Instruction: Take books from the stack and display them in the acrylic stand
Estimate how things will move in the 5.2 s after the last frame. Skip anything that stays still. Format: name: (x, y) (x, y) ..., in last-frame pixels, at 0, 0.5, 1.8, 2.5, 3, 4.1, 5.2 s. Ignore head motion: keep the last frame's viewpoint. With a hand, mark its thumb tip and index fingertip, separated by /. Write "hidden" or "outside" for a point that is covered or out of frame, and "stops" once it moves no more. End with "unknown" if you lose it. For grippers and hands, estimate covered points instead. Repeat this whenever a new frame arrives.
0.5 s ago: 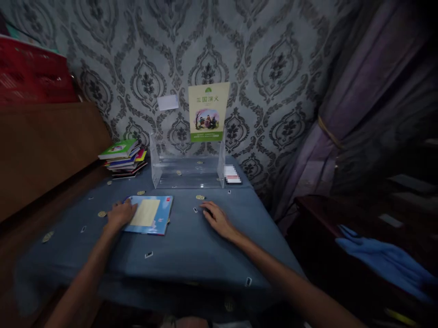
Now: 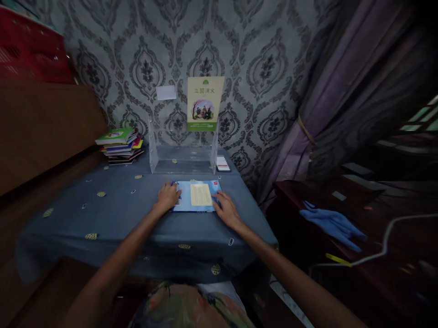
blue paperback storybook: (196, 196) (192, 192) (193, 194) (191, 187) (192, 191) (194, 195) (192, 200)
left hand: (180, 190)/(177, 188) (179, 184)/(180, 184) (178, 176)/(183, 176) (169, 166)/(178, 171) (169, 166)/(178, 171) (183, 187)/(186, 181) (190, 189)/(194, 183)
right hand: (214, 202)/(210, 196) (207, 195)/(203, 189) (197, 189)/(192, 186) (170, 197)/(163, 195) (175, 186)/(169, 185) (213, 181)/(206, 179) (212, 200)/(208, 203)

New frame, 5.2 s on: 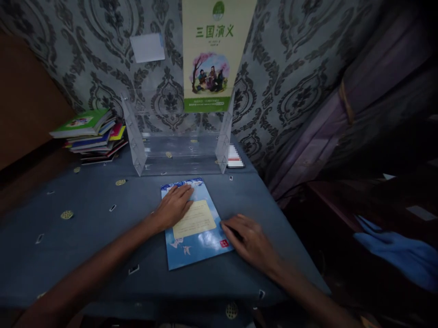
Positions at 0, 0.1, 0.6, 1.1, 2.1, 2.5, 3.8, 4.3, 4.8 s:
left hand: (191, 201)/(195, 191) (187, 202)/(188, 189) (182, 203)/(174, 187) (183, 201)/(180, 184) (187, 189)/(187, 183) (189, 191)/(193, 182) (200, 188)/(207, 180) (207, 191)/(211, 183) (208, 195)/(213, 187)
right hand: (225, 226)/(218, 228) (220, 217)/(215, 221) (178, 195)/(171, 187) (180, 191)/(176, 183) (190, 192)/(185, 182) (195, 193)/(191, 183) (206, 194)/(201, 184) (211, 199)/(204, 190) (210, 206)/(204, 192)

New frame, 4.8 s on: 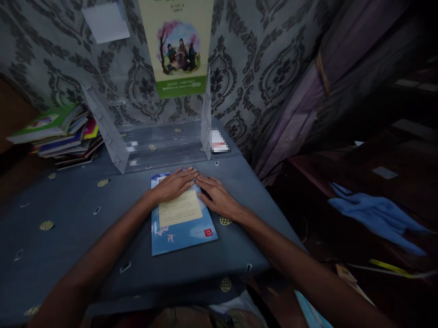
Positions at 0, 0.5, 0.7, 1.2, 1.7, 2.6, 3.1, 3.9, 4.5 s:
blue paperback storybook: (181, 209) (180, 208) (180, 208) (180, 208) (180, 209) (177, 199) stops
left hand: (194, 183)/(199, 175) (195, 187)/(201, 178) (195, 189)/(201, 179) (197, 195)/(202, 186) (197, 193)/(203, 185) (195, 186)/(200, 177) (198, 196)/(204, 188) (199, 209)/(207, 201) (205, 228)/(212, 214)
right hand: (197, 194)/(191, 181) (200, 197)/(192, 187) (200, 197)/(192, 188) (199, 212)/(194, 196) (207, 250)/(191, 206) (198, 229)/(191, 206) (199, 228)/(192, 210) (207, 230)/(200, 224) (212, 237)/(206, 235)

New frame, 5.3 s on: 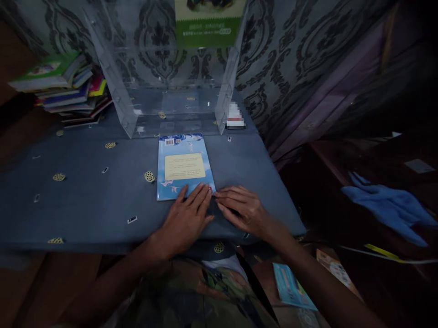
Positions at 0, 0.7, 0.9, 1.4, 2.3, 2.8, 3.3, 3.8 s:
left hand: (213, 214)/(213, 192) (198, 220)/(193, 195) (192, 220)/(189, 196) (181, 218)/(179, 192) (170, 211)/(175, 196) (168, 200)/(174, 186) (166, 186)/(173, 175) (167, 178)/(173, 170)
right hand: (219, 204)/(213, 206) (215, 206)/(205, 203) (214, 206)/(203, 204) (194, 207)/(179, 198) (158, 196)/(149, 184) (156, 181)/(148, 175) (157, 169)/(149, 164) (157, 162)/(153, 157)

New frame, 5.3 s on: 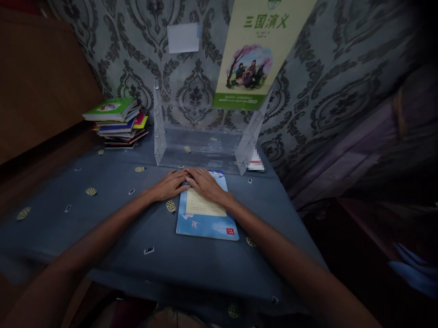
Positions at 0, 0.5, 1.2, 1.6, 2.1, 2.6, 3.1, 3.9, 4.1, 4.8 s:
left hand: (189, 187)/(194, 178) (190, 186)/(193, 174) (207, 184)/(208, 174) (221, 181)/(227, 176) (222, 184)/(228, 180) (223, 190)/(229, 187) (224, 194)/(230, 192) (227, 210)/(234, 208) (228, 216)/(237, 214) (227, 244)/(238, 239)
right hand: (186, 178)/(183, 170) (208, 184)/(206, 175) (221, 184)/(218, 177) (226, 186)/(220, 180) (227, 193)/(220, 184) (228, 199)/(221, 190) (229, 210)/(221, 199) (234, 228)/(224, 214) (236, 234)/(225, 219) (240, 256)/(229, 236)

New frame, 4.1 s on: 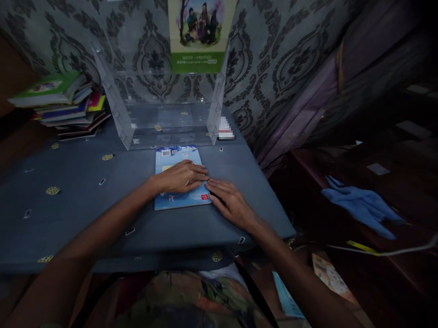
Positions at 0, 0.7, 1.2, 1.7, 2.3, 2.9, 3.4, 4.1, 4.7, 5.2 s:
blue paperback storybook: (181, 177) (180, 177) (181, 178) (181, 177) (184, 183) (188, 152) (194, 179) stops
left hand: (202, 183)/(210, 180) (202, 206)/(212, 200) (202, 215)/(213, 198) (165, 166)/(160, 155) (164, 163)/(166, 157) (166, 129)/(171, 118) (168, 192)/(184, 185) (172, 161)/(177, 153) (171, 159)/(176, 152) (175, 159)/(178, 151)
right hand: (210, 196)/(200, 187) (214, 213)/(204, 200) (215, 214)/(206, 202) (200, 182)/(196, 171) (199, 171)/(198, 158) (214, 145)/(214, 147) (218, 180)/(204, 176) (202, 168)/(194, 163) (192, 163)/(188, 156) (178, 164)/(176, 152)

